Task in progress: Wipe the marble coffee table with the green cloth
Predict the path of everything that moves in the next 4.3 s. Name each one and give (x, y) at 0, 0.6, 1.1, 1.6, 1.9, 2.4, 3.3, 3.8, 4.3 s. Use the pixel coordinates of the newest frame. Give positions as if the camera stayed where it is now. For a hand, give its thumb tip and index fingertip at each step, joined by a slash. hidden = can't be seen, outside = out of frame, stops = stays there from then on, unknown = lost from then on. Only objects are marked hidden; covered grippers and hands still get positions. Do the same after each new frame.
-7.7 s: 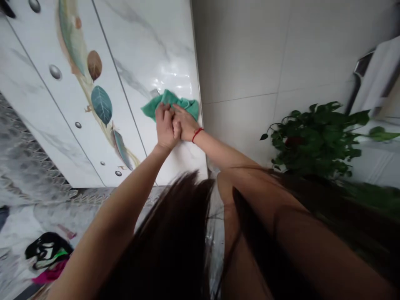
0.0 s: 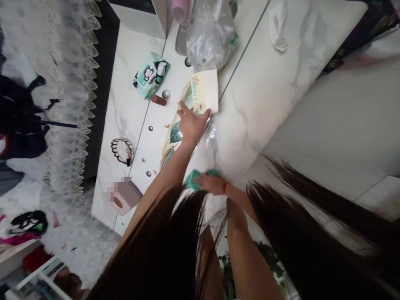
green cloth: (199, 178) (195, 117) (221, 148) (174, 178) (201, 142) stops
yellow and white tissue pack: (205, 92) (160, 119) (124, 170) (113, 175) stops
dark wavy headband: (123, 151) (123, 151) (123, 151) (123, 151) (123, 151) (117, 145) (129, 192) (130, 192) (121, 195)
left hand: (206, 112)/(181, 102) (171, 134)/(145, 116) (134, 175)/(114, 178) (133, 171)/(127, 166) (145, 166)/(142, 165) (124, 150)/(129, 145) (147, 176)/(147, 166) (150, 172)/(151, 172) (139, 184)/(140, 184)
right hand: (200, 185)/(198, 177) (190, 137)/(187, 123) (216, 158)/(213, 150) (180, 184)/(173, 182) (200, 159)/(196, 147) (200, 159)/(195, 147) (200, 156)/(198, 144) (199, 156)/(197, 144) (203, 155)/(200, 142)

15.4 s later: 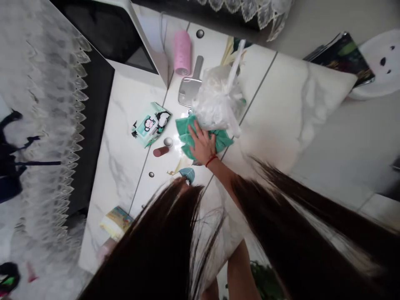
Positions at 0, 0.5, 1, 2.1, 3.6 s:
green cloth: (199, 136) (226, 142) (196, 138) (225, 216) hidden
translucent plastic bag: (219, 98) (263, 85) stops
right hand: (194, 145)/(190, 126) (208, 158)/(206, 140) (189, 160)/(179, 144) (219, 227)/(209, 208) unknown

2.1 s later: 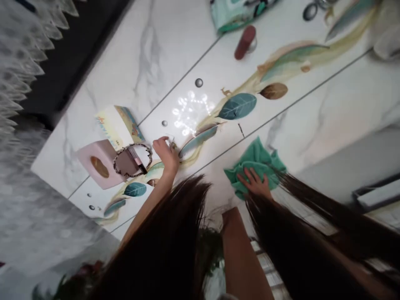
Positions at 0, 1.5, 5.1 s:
green cloth: (255, 167) hidden (265, 145)
dark wavy headband: (132, 161) (132, 161) (180, 151)
left hand: (168, 150)/(168, 141) (174, 149)/(173, 142) (194, 155)/(197, 154)

